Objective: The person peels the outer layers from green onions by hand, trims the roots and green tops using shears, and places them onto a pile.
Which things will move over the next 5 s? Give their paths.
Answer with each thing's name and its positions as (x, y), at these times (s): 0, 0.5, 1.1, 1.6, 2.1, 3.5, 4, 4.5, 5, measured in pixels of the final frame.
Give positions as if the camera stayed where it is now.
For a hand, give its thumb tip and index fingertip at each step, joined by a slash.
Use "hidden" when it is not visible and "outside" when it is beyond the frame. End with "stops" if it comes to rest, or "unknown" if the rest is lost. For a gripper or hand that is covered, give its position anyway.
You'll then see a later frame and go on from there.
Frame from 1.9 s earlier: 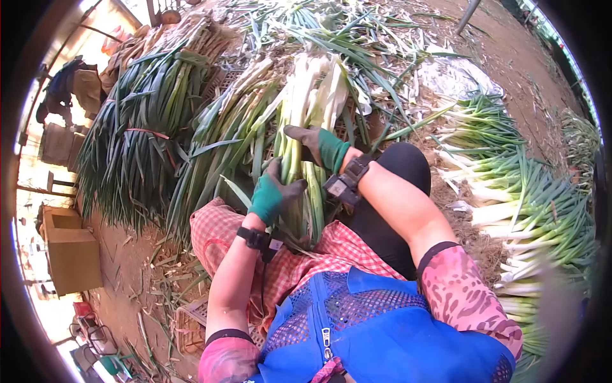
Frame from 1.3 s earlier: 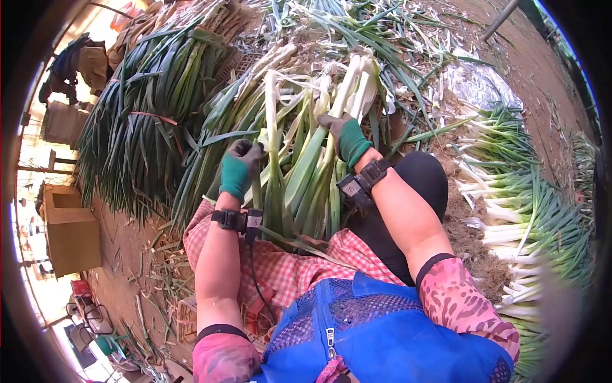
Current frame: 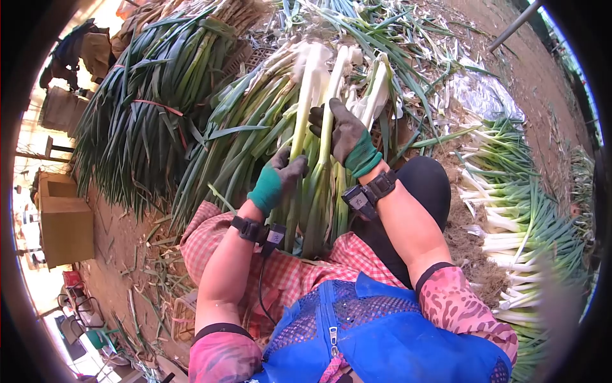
bunch of green onions: (308, 148) (300, 159) (301, 153) (288, 161) (254, 168) (268, 170) (231, 177) (249, 177) (248, 171)
left hand: (304, 158)/(304, 153) (311, 171)/(309, 161) (316, 168)/(324, 164) (303, 170)/(310, 171) (266, 173)/(274, 179) (282, 159)/(289, 164) (233, 150)/(237, 149) (251, 146)/(260, 152) (250, 143)/(258, 147)
right hand: (329, 108)/(320, 104) (363, 55)/(355, 50) (346, 22)/(354, 29) (345, 42)/(334, 30) (490, 1)/outside (336, 66)/(312, 50) (508, 28)/(504, 34) (443, 183)/(448, 175) (313, 103)/(326, 96)

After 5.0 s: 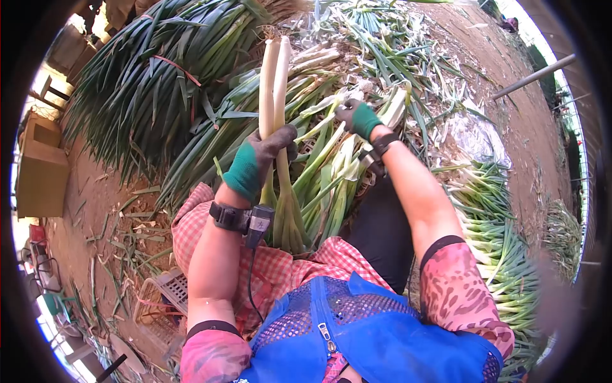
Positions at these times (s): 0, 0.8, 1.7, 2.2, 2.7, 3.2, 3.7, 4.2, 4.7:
bunch of green onions: (277, 158) (273, 154) (273, 156) (258, 151) (266, 151) (291, 155) (275, 154) (263, 158) (267, 155)
left hand: (290, 131)/(292, 137) (285, 123)/(285, 126) (282, 127)/(277, 124) (267, 123)/(264, 119) (290, 130)/(280, 119) (314, 165)/(311, 153) (294, 151)/(297, 143) (281, 139)/(281, 134) (286, 138)/(285, 135)
right hand: (336, 110)/(347, 106) (315, 129)/(321, 138) (283, 180)/(282, 172) (330, 128)/(333, 124) (277, 184)/(277, 159) (312, 109)/(305, 93) (428, 49)/(425, 46) (371, 112)/(364, 106) (365, 133)/(370, 132)

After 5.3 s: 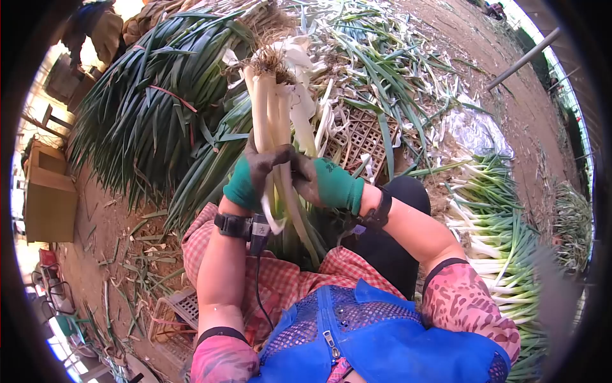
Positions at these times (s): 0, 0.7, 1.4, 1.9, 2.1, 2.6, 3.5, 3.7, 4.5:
bunch of green onions: (279, 168) (298, 175) (272, 172) (270, 180) (270, 175) (265, 176) (284, 176) (283, 182) (278, 196)
left hand: (287, 154)/(284, 137) (315, 183)/(319, 166) (288, 174)/(288, 161) (286, 169)/(284, 157) (286, 168)/(284, 159) (279, 167)/(279, 155) (293, 178)/(293, 164) (297, 182)/(300, 169) (294, 208)/(298, 184)
right hand: (289, 180)/(287, 171) (331, 67)/(329, 55) (409, 77)/(416, 81) (388, 21)/(396, 21) (368, 21)/(395, 17) (305, 153)/(312, 148) (326, 116)/(314, 107) (342, 90)/(324, 69) (433, 17)/(430, 23)

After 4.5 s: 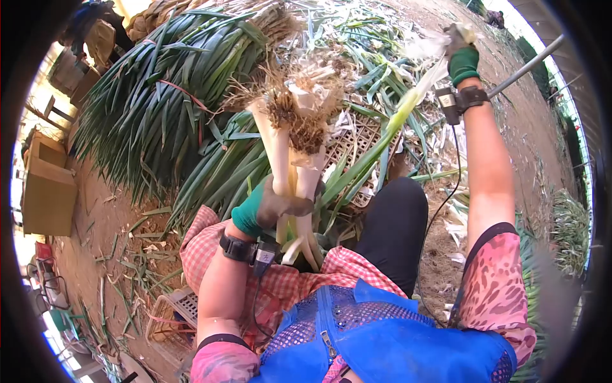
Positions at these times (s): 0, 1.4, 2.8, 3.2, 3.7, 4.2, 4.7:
bunch of green onions: (295, 191) (277, 171) (284, 149) (284, 162) (223, 187) (86, 176) (111, 162)
left hand: (311, 204)/(314, 181) (285, 165)/(289, 162) (299, 153)/(296, 147) (296, 152)/(295, 148) (127, 130)/(140, 120) unknown
right hand: (441, 28)/(438, 34) (424, 24)/(427, 20) (345, 134)/(347, 120) (393, 66)/(395, 60) (350, 207)/(348, 196) (319, 208)/(298, 181) (392, 148)/(395, 142)

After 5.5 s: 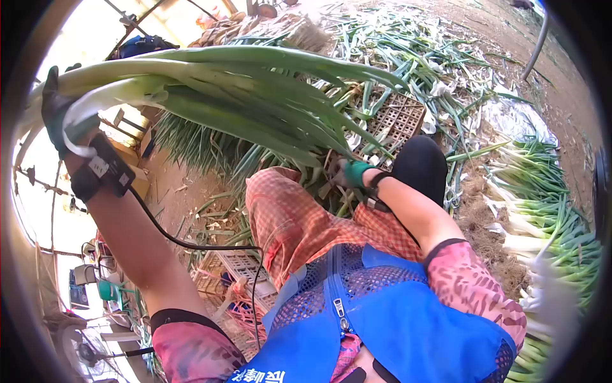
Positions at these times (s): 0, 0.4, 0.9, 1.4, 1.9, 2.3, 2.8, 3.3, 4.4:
bunch of green onions: (186, 86) (198, 83) (203, 190) (218, 225) (206, 231) (200, 214) (123, 172) (323, 159) (574, 105)
left hand: (65, 75)/(76, 68) (71, 79)/(87, 66) (56, 212)/(59, 202) (120, 319)/(91, 294) (84, 298)/(85, 279) (65, 224)/(68, 200) (37, 142)/(38, 122) (355, 134)/(362, 132) (272, 9)/outside
right hand: (336, 181)/(338, 169) (344, 129)/(336, 122) (371, 179)/(368, 181) (311, 150)/(302, 136) (374, 121)/(367, 115) (399, 89)/(396, 80) outside (350, 110)/(316, 96) unknown

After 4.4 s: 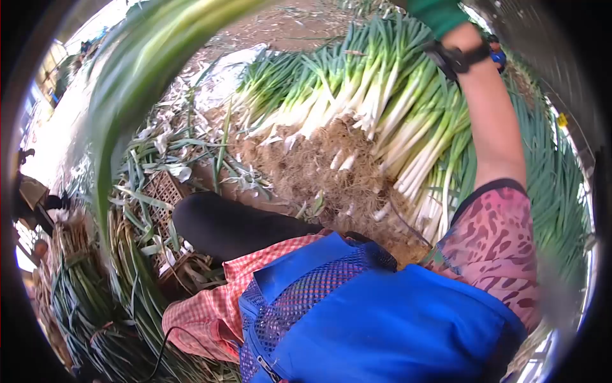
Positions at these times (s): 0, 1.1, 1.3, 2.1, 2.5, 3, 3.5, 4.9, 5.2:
bunch of green onions: (182, 34) (418, 119) (422, 105) (317, 96) stops
air nozzle with hose: hidden hidden hidden hidden (236, 255) (194, 236) (134, 205) (173, 260) (174, 254)
right hand: outside (417, 135)/(441, 139) (436, 107)/(459, 106) (402, 91)/(417, 79) (396, 78)/(412, 76) (210, 186)/(210, 189) (153, 224)/(157, 225) (190, 269)/(182, 257) (186, 264)/(182, 250)

